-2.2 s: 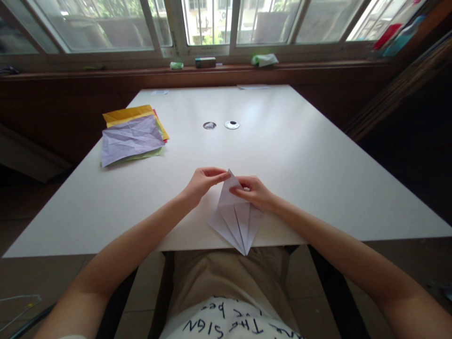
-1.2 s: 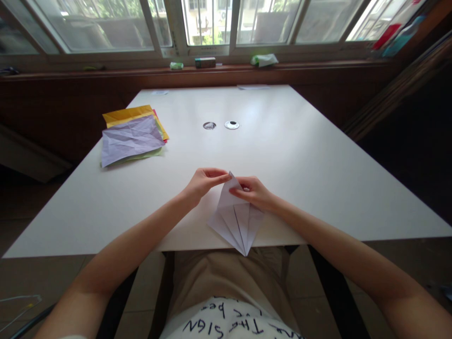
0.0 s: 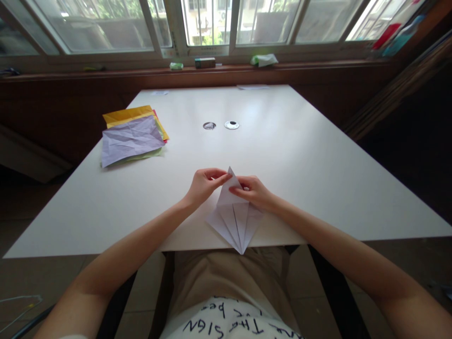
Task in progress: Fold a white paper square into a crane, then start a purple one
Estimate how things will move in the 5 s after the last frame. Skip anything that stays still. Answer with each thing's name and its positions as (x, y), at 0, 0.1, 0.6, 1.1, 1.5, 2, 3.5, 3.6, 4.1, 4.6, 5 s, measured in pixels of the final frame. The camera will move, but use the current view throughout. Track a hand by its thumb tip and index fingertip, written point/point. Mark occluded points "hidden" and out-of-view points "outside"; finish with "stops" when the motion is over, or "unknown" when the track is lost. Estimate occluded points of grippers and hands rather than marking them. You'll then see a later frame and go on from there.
folded white origami paper: (234, 210) (235, 210) (234, 212) (235, 208) (235, 199) (236, 195) (235, 195) (235, 195) (235, 192) (235, 189) (236, 188)
right hand: (231, 189)/(230, 191) (231, 189)/(231, 192) (231, 192)/(235, 196) (232, 187)/(230, 189) (235, 180)/(234, 183) (238, 176)/(240, 182) (238, 176)/(241, 182) (238, 176)/(241, 182) (241, 173)/(243, 179) (243, 171)/(244, 177) (244, 170)/(245, 176)

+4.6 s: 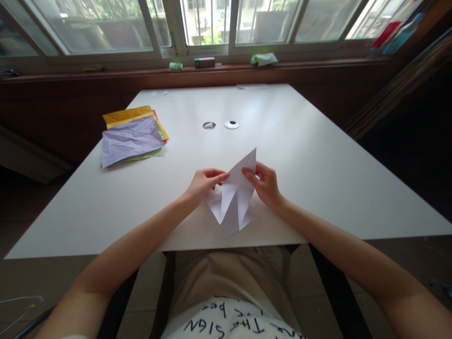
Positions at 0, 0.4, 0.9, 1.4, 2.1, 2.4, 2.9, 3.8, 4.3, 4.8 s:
folded white origami paper: (236, 188) (237, 187) (237, 188) (233, 192) (233, 189) (233, 191) (235, 187) (226, 179) (225, 177) (226, 173)
left hand: (231, 174)/(229, 176) (230, 175)/(226, 178) (232, 177)/(231, 180) (225, 183)/(225, 183) (225, 183)/(224, 179) (230, 183)/(231, 183) (230, 197)/(236, 180) (227, 183)/(227, 172) (221, 180)/(223, 170) (222, 178)/(215, 163)
right hand: (243, 170)/(245, 176) (244, 169)/(246, 176) (243, 170)/(247, 178) (235, 183)/(234, 180) (238, 178)/(237, 162) (236, 179)/(231, 180) (239, 177)/(238, 179) (233, 182)/(223, 171) (238, 180)/(224, 171) (226, 187)/(231, 166)

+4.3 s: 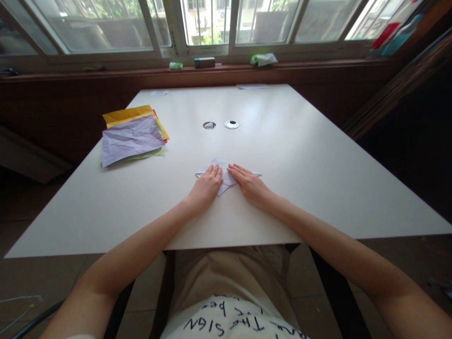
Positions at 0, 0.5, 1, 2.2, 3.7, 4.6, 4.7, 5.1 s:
folded white origami paper: (225, 176) (226, 173) (230, 171) (222, 175) (232, 185) stops
left hand: (222, 179)/(223, 170) (223, 177)/(216, 163) (230, 183)/(231, 169) (220, 161)/(225, 163) (228, 184)/(232, 177) (230, 212)/(234, 172) (232, 210)/(233, 171) (235, 203)/(233, 172)
right hand: (238, 180)/(225, 170) (226, 186)/(231, 165) (230, 178)/(241, 161) (237, 173)/(238, 161) (238, 177)/(232, 176) stops

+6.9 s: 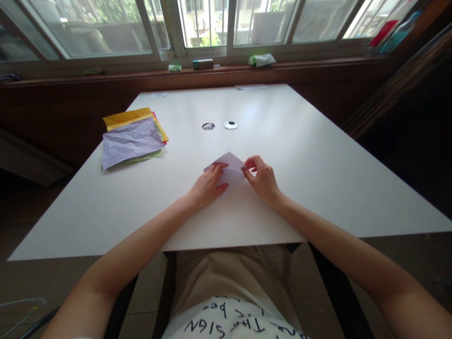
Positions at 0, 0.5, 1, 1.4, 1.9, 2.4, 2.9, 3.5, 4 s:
right hand: (244, 168)/(244, 166) (254, 177)/(240, 179) (244, 172)/(236, 174) (251, 176)/(235, 173) (249, 171)/(234, 169) (244, 176)/(236, 177) (244, 169)/(237, 168) (237, 174)/(234, 167) (238, 175)/(231, 172)

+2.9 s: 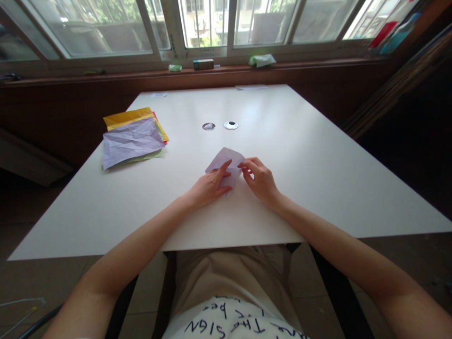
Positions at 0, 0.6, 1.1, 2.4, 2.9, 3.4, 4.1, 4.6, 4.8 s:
left hand: (229, 188)/(232, 160) (228, 187)/(233, 161) (226, 190)/(234, 164) (226, 194)/(236, 168) (231, 190)/(237, 168) (230, 193)/(238, 167) (231, 192)/(236, 167) (230, 190)/(233, 176) (230, 191)/(234, 179)
right hand: (245, 170)/(238, 168) (237, 174)/(235, 167) (238, 175)/(231, 172) (238, 179)/(230, 173) (238, 180)/(232, 177) (238, 180)/(231, 176) (237, 179)/(231, 170) (234, 179)/(238, 158) (233, 181)/(236, 160)

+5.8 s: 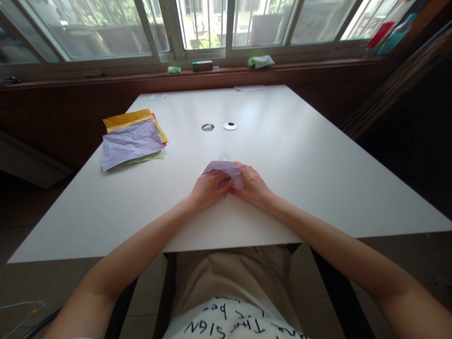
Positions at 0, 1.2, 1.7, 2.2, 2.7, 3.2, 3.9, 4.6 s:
right hand: (229, 186)/(231, 164) (227, 190)/(229, 164) (226, 191)/(229, 164) (225, 194)/(228, 165) (224, 203)/(225, 165) (231, 182)/(227, 173) (232, 182)/(230, 169) (233, 180)/(231, 167)

